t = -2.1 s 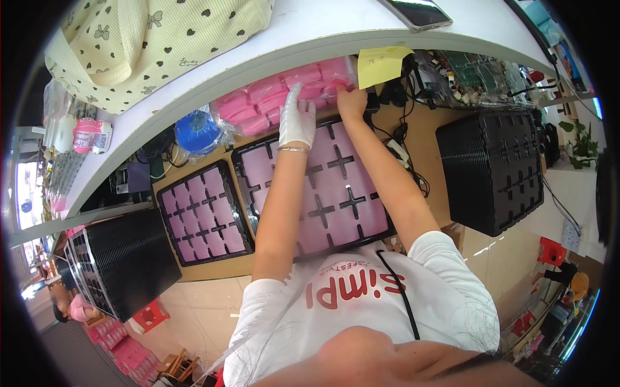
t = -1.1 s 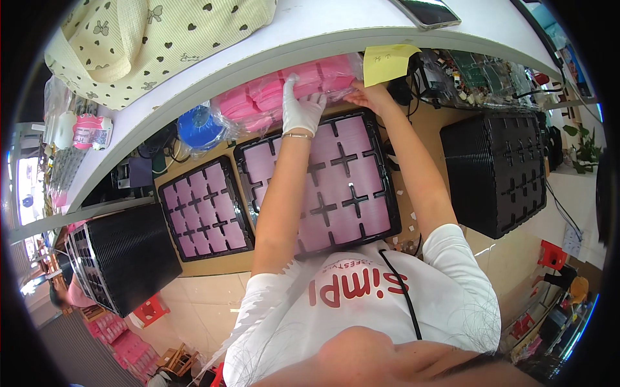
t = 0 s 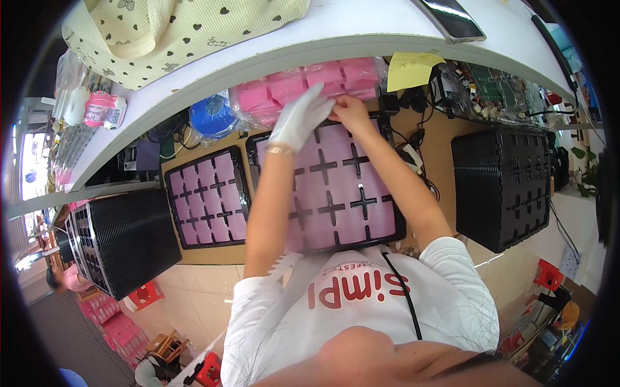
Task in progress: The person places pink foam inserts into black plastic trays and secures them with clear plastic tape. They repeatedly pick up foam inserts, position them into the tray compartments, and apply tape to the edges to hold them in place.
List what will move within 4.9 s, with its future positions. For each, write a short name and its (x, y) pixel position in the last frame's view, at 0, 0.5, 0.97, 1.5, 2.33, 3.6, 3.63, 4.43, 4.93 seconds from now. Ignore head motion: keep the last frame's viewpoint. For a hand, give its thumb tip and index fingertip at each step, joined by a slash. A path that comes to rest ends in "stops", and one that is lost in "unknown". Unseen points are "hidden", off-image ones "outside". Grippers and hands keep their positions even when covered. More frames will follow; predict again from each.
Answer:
left hand: (314, 88)/(320, 91) (266, 112)/(256, 117) (267, 110)/(261, 119) (255, 110)/(256, 107) (253, 110)/(246, 93) (252, 81)/(244, 75) (251, 81)/(244, 75) (240, 95)/(226, 89) (221, 222)/(217, 216)
right hand: (329, 107)/(327, 106) (315, 98)/(317, 98) (353, 87)/(353, 85) (362, 78)/(360, 71) (360, 81)/(368, 65) (356, 52)/(361, 43) (356, 53)/(361, 43) (371, 63)/(376, 54) (433, 157)/(433, 151)

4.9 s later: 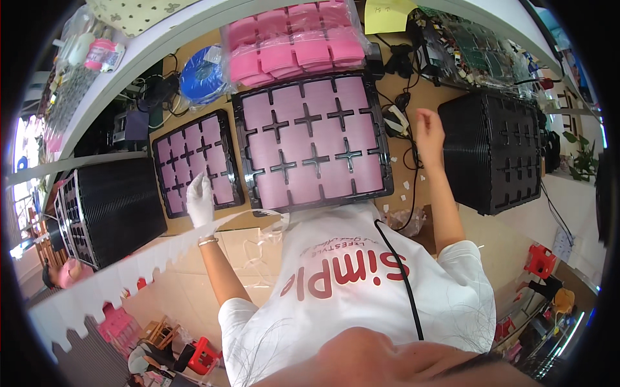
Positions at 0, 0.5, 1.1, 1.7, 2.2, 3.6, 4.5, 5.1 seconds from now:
black plastic tray with pink foam: (312, 139) (312, 139) (312, 139) (313, 137) (182, 171) (195, 162) stops
long clear strip of white tape tabs: (179, 244) (179, 244) (179, 244) (179, 244) (179, 244) (174, 241) (161, 273) (153, 191)
left hand: (206, 180)/(202, 176) (282, 119)/(269, 100) (276, 192)/(277, 174) (257, 198)/(244, 197) (150, 229)/(150, 227) (239, 198)/(246, 188) (258, 170)/(266, 170) (246, 160)/(248, 162)
right hand: (420, 116)/(420, 111) (339, 110)/(341, 89) (374, 181)/(363, 166) (387, 169)/(397, 150) (400, 161)/(399, 137) (347, 174)/(339, 166) (297, 191)/(298, 187) (258, 126)/(259, 122)

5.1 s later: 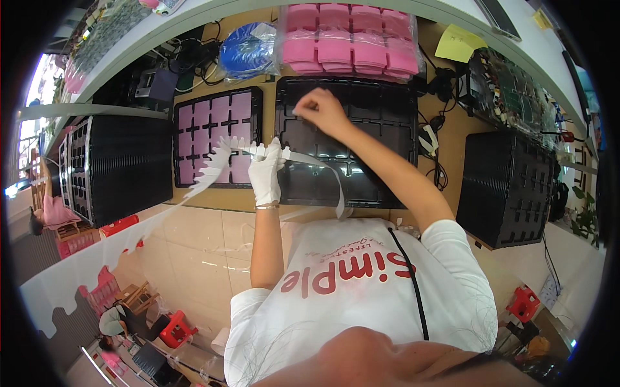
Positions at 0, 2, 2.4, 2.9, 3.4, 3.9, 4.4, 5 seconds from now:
long clear strip of white tape tabs: (223, 153) (278, 134) (283, 132) (277, 131) (267, 137) (256, 162) (224, 164) (236, 168)
small white tape tab: hidden hidden (337, 155) (396, 100) (397, 101) hidden hidden hidden
left hand: (278, 144)/(279, 147) (330, 140)/(326, 146) (328, 136)/(327, 140) (315, 139)/(315, 148) (307, 144)/(307, 152) (313, 163)/(310, 168) (285, 182)/(287, 189) (273, 185)/(276, 189)
right hand: (298, 114)/(300, 110) (337, 147)/(341, 145) (344, 156)/(347, 153) (397, 97)/(404, 96) (398, 101)/(401, 101) (333, 167)/(330, 166) (302, 199)/(305, 195) (295, 183)/(299, 179)

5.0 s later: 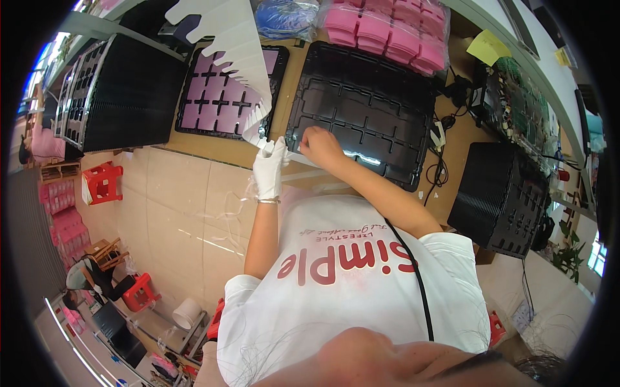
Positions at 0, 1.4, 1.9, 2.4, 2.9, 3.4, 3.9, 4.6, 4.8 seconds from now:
pink foam insert sheet: hidden hidden hidden hidden hidden hidden hidden (395, 24) (381, 39)
long clear strip of white tape tabs: (260, 102) (342, 89) (355, 103) (357, 107) (275, 115) (275, 89) stops
small white tape tab: hidden (352, 165) (399, 170) (399, 171) hidden hidden hidden hidden hidden
left hand: (282, 140)/(283, 145) (347, 144)/(341, 153) (346, 146)/(339, 154) (344, 148)/(337, 154) (286, 186)/(275, 177) (304, 76)/(296, 77) (376, 69)/(379, 62) (389, 51)/(400, 40) (377, 52)/(384, 41)
right hand: (303, 145)/(308, 142) (360, 171)/(363, 167) (403, 170)/(408, 171) (401, 173)/(404, 173) (423, 244)/(428, 244) (415, 90)/(417, 86) (399, 43)/(400, 42) (403, 25)/(409, 23) (389, 54)/(398, 45)

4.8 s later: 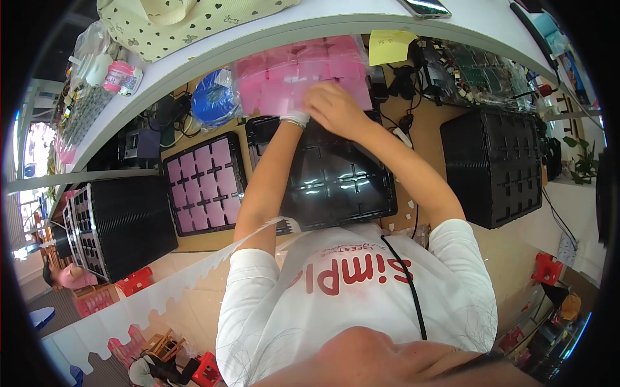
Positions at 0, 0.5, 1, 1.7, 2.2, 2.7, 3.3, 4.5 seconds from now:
black plastic tray: (325, 164) (325, 164) (325, 164) (325, 164) (325, 164) (325, 164) (321, 164) (205, 184)
pink foam insert sheet: (304, 82) (305, 107) (319, 160) (321, 162) (321, 162) (321, 162) (321, 162) (204, 184)
left hand: (309, 94)/(309, 79) (242, 135)/(252, 124) (278, 204)/(268, 205) (254, 183)/(240, 177) (277, 137)/(268, 128) (281, 232)/(282, 221) (257, 211)/(255, 209) (252, 206)/(237, 187)
right hand: (308, 106)/(310, 93) (366, 124)/(364, 123) (378, 195)/(383, 185) (390, 169)/(401, 154) (355, 125)/(357, 112) (387, 218)/(382, 206) (395, 187)/(398, 169) (391, 195)/(391, 174)

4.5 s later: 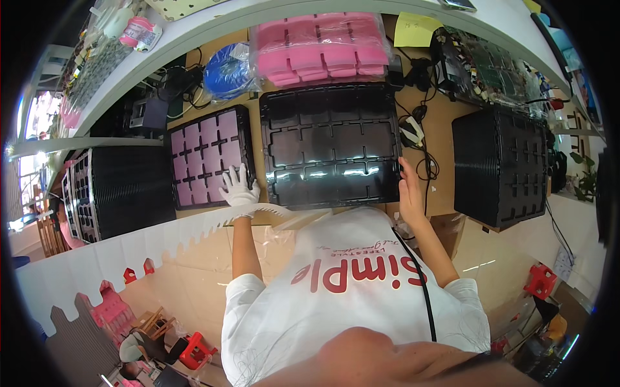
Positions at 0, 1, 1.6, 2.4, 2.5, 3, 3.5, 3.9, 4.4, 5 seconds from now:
long clear strip of white tape tabs: (184, 230) (228, 165) (228, 173) (229, 194) (228, 194) (227, 192) (227, 173) (245, 167) (243, 171) (243, 174)
small white tape tab: hidden hidden (307, 180) (281, 108) (282, 107) hidden hidden hidden hidden hidden
small white tape tab: hidden hidden hidden hidden hidden hidden hidden (324, 164) (375, 98) (375, 100)
left hand: (256, 184)/(242, 164) (285, 184)/(292, 184) (294, 172)/(291, 175) (271, 165)/(268, 169) (272, 166)/(268, 168) (273, 166)/(268, 167) (290, 159)/(288, 163) (304, 153)/(303, 156) (298, 159)/(298, 161) (300, 161)/(299, 164)
right hand: (400, 181)/(402, 160) (305, 196)/(307, 195) (309, 183)/(310, 178) (282, 106)/(286, 102) (282, 106)/(286, 102) (281, 110)/(286, 108) (300, 160)/(300, 158) (331, 158)/(333, 156) (376, 96)/(381, 93) (378, 101)/(381, 101)

